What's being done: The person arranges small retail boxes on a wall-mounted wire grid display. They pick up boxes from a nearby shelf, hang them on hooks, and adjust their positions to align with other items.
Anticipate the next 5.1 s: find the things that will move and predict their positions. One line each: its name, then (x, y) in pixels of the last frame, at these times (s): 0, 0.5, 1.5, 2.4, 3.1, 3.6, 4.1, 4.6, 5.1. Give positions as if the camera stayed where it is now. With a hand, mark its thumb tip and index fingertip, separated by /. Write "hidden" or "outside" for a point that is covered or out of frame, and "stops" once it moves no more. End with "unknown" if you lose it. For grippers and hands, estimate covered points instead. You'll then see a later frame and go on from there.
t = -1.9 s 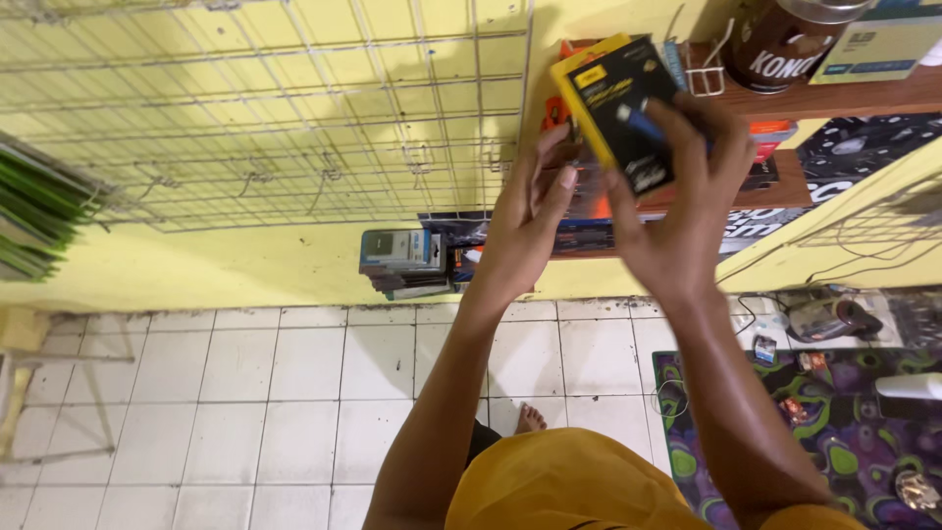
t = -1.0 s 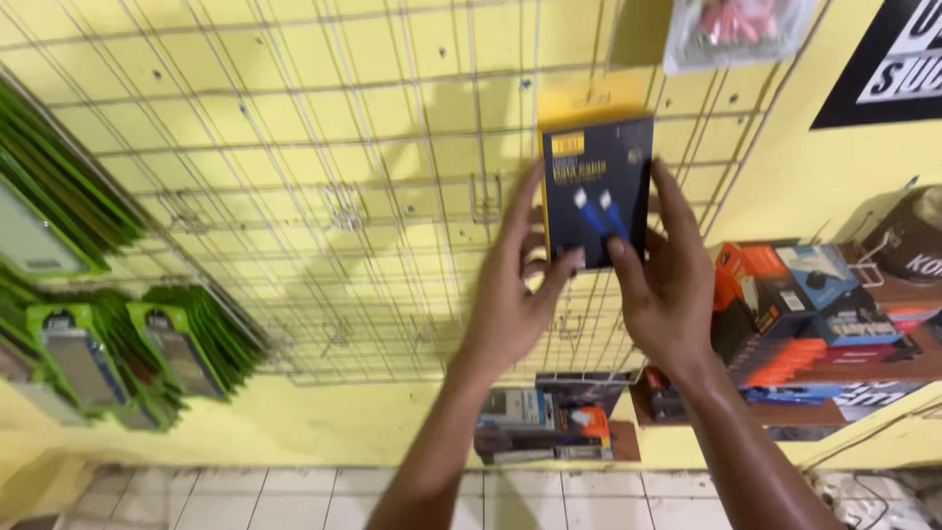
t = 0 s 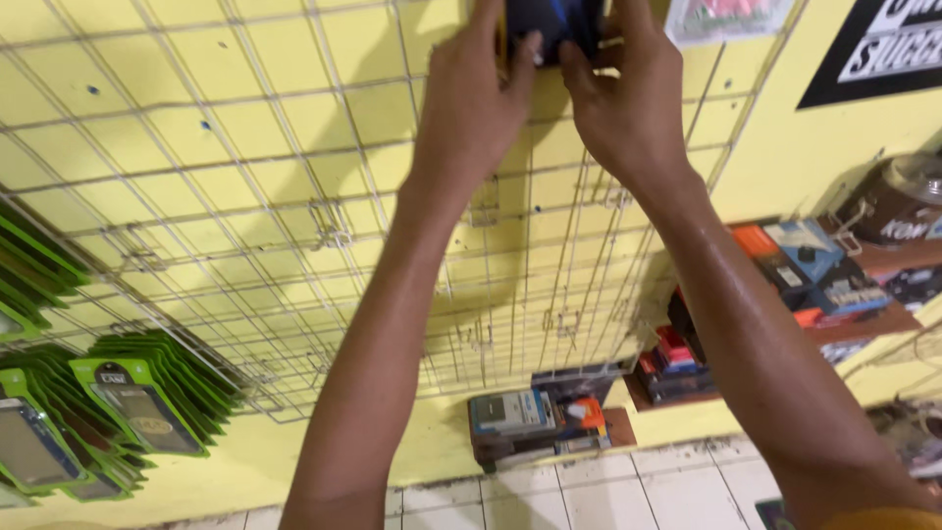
blue and white Philips earphone box: (824, 265) (824, 265) (824, 265) outside (728, 285) (697, 258) (675, 245) (622, 265) (622, 265)
orange and black charger box: (768, 265) (768, 265) (768, 265) (768, 265) (768, 265) (768, 265) (768, 265) (768, 265) (874, 297)
left hand: (536, 39)/outside (547, 186)/(523, 194) (895, 381)/(880, 329) (911, 368)/(861, 311) (710, 327)/(677, 284) (677, 292)/(661, 256) (658, 280)/(647, 269) (675, 318)/(639, 307) (773, 388)/(758, 378)

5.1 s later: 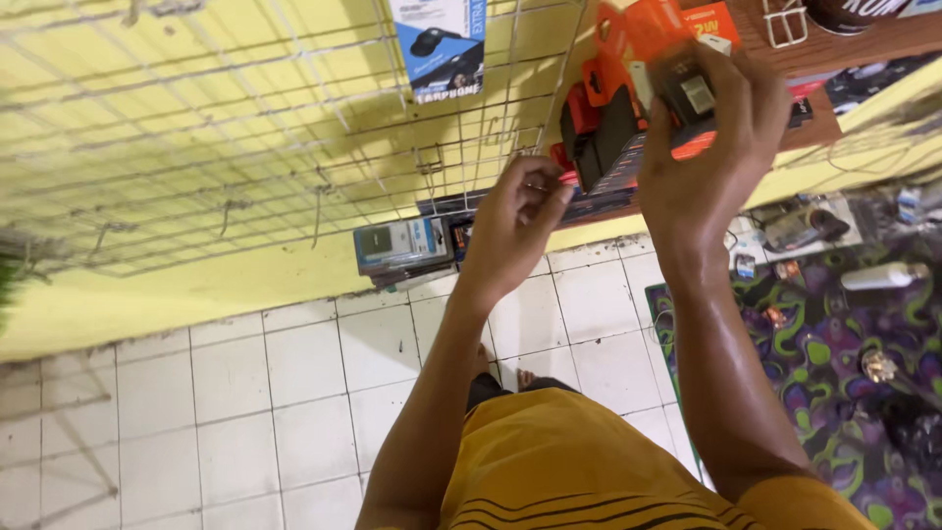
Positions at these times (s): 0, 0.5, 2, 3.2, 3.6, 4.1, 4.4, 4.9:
orange and black charger box: (671, 66) (484, 233) (507, 176) (495, 163) stops
orange and black charger box: (717, 37) (717, 37) (717, 37) (499, 197) (486, 197) (485, 177) (509, 196) (509, 196)
left hand: (567, 195)/(560, 184) (494, 256)/(483, 218) (498, 206)/(466, 196) (493, 235)/(483, 194) (479, 231)/(469, 205) (479, 208)/(463, 207) (502, 242)/(491, 232) (609, 192)/(581, 141)
right hand: (664, 118)/(702, 61) (500, 307)/(519, 259) (509, 237)/(528, 190) (503, 262)/(532, 210) (485, 258)/(507, 213) (488, 239)/(503, 189) (529, 223)/(523, 203) (600, 154)/(674, 107)

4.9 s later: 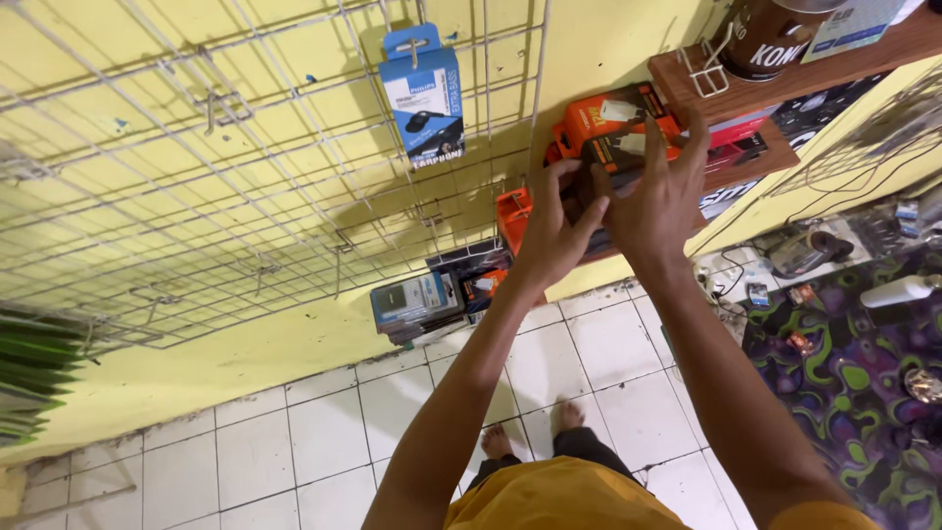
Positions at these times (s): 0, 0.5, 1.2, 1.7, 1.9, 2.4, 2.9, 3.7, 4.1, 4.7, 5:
orange and black charger box: (630, 147) (630, 167) (489, 262) (435, 242) (426, 227) (438, 222) stops
orange and black charger box: (611, 113) (611, 113) (611, 113) (611, 113) (611, 113) (611, 113) (601, 122) (482, 269) (452, 268) (443, 246) (438, 242)
left hand: (605, 201)/(574, 161) (582, 197)/(561, 172) (473, 291)/(462, 265) (427, 267)/(420, 247) (421, 250)/(413, 235) (467, 272)/(447, 272) (603, 176)/(570, 138) (475, 295)/(460, 267) (442, 284)/(421, 255) (433, 268)/(413, 245) (431, 265)/(413, 254)
right hand: (592, 171)/(650, 122) (605, 194)/(678, 122) (502, 302)/(510, 245) (450, 271)/(451, 235) (438, 253)/(442, 224) (486, 269)/(485, 247) (597, 152)/(652, 116) (502, 297)/(503, 260) (473, 286)/(473, 259) (464, 270)/(465, 249) (461, 264)/(462, 249)

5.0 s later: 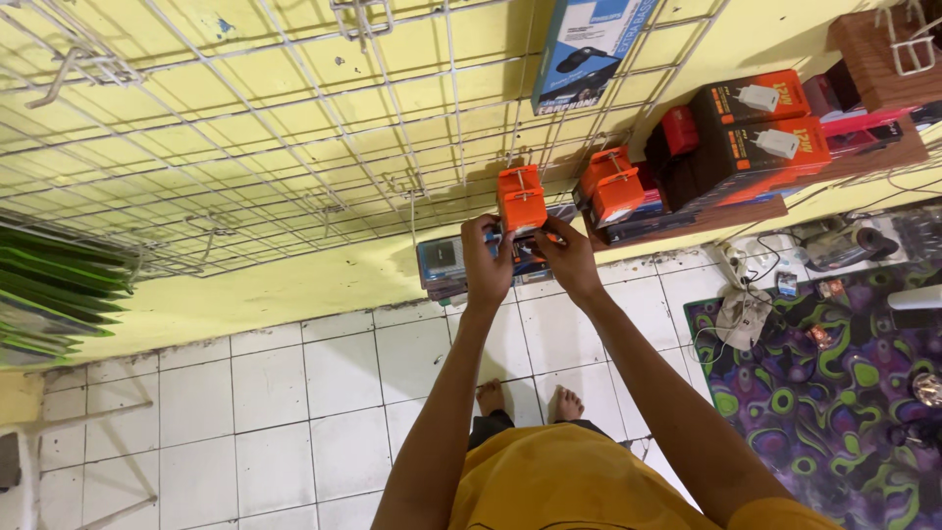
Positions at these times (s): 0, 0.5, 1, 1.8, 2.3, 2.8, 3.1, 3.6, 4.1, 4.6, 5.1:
orange and black charger box: (523, 209) (539, 220) stops
orange and black charger box: (773, 144) (773, 144) (773, 144) (630, 298) (459, 312) (424, 255) (416, 214) (412, 210) (429, 221) stops
orange and black charger box: (755, 99) (755, 99) (755, 99) (755, 99) (755, 99) (755, 99) (755, 99) (755, 99) (755, 99) (755, 99) (730, 129)
left hand: (512, 234)/(495, 219) (636, 257)/(618, 239) (762, 208)/(733, 155) (618, 327)/(574, 287) (470, 329)/(434, 291) (437, 278)/(412, 238) (432, 237)/(416, 209) (429, 232)/(402, 222) (518, 274)/(505, 260) (696, 199)/(669, 153) (730, 184)/(702, 136)
right hand: (538, 235)/(538, 219) (681, 246)/(671, 241) (793, 183)/(819, 157) (632, 318)/(648, 252) (481, 325)/(477, 279) (450, 275)/(453, 233) (447, 233)/(451, 202) (448, 233)/(454, 213) (547, 275)/(544, 263) (766, 188)/(783, 161) (764, 167)/(794, 127)

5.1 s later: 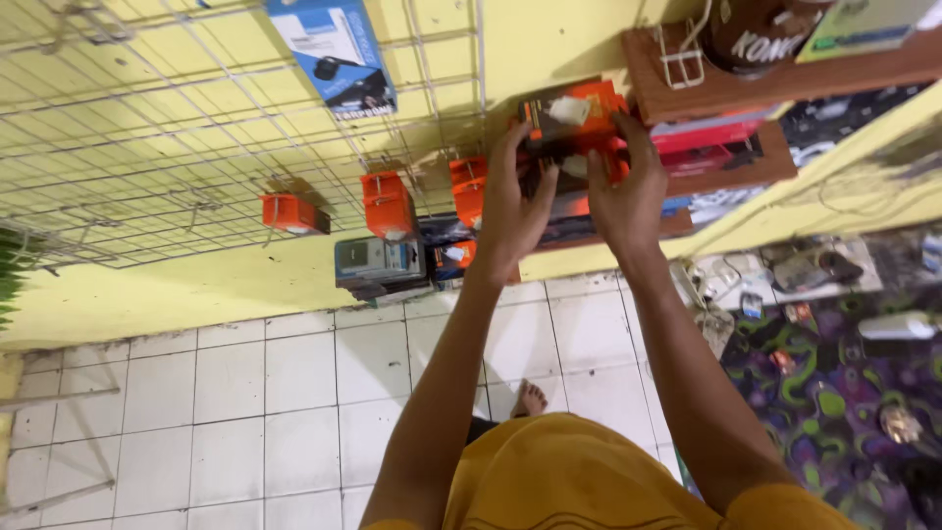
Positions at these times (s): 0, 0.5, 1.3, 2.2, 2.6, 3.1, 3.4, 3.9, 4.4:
orange and black charger box: (568, 115) (436, 209) (320, 264) (325, 238) (325, 242) (325, 254) (329, 231) (323, 232) (313, 261)
left hand: (557, 170)/(527, 121) (460, 262)/(382, 222) (335, 301)/(331, 275) (339, 272)/(336, 239) (340, 271)/(337, 238) (334, 285)/(337, 257) (335, 259)/(330, 237) (336, 265)/(327, 241) (340, 307)/(308, 267)
right hand: (596, 154)/(620, 113) (446, 259)/(443, 214) (314, 282)/(323, 237) (317, 251)/(320, 212) (322, 250)/(325, 212) (332, 250)/(338, 218) (337, 232)/(344, 206) (329, 243)/(338, 216) (310, 292)/(322, 250)

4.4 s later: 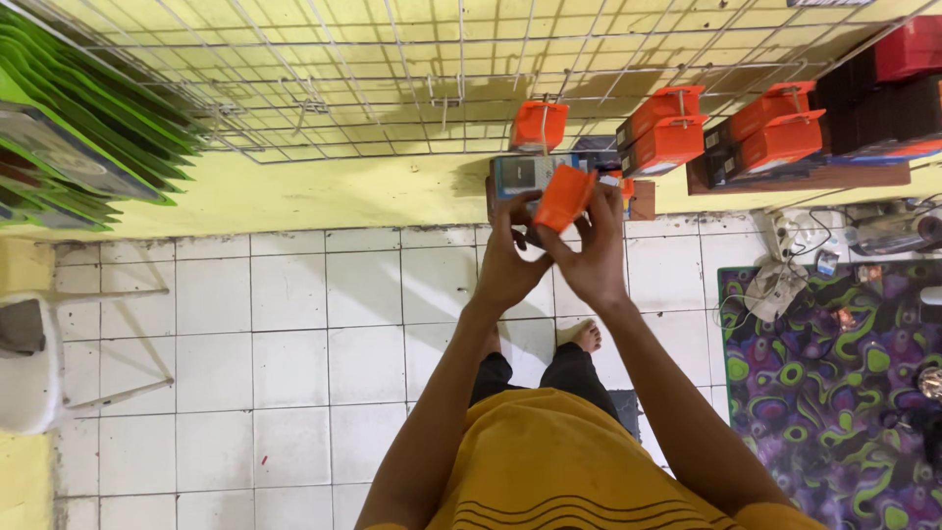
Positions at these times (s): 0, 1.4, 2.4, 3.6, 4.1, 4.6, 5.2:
orange and black charger box: (562, 199) (542, 142) stops
orange and black charger box: outside outside outside (593, 231) (547, 218) (550, 184) (544, 169)
left hand: (559, 252)/(530, 204) (532, 197)/(512, 184) (862, 164)/(913, 123) (573, 276)/(546, 238) (545, 267)/(522, 244) (547, 228)/(527, 215) (531, 202)/(508, 184)
right hand: (541, 234)/(567, 186) (575, 205)/(588, 179) (847, 207)/(830, 198) (592, 254)/(588, 218) (542, 245)/(549, 203) (554, 214)/(559, 174) (546, 195)/(561, 173)

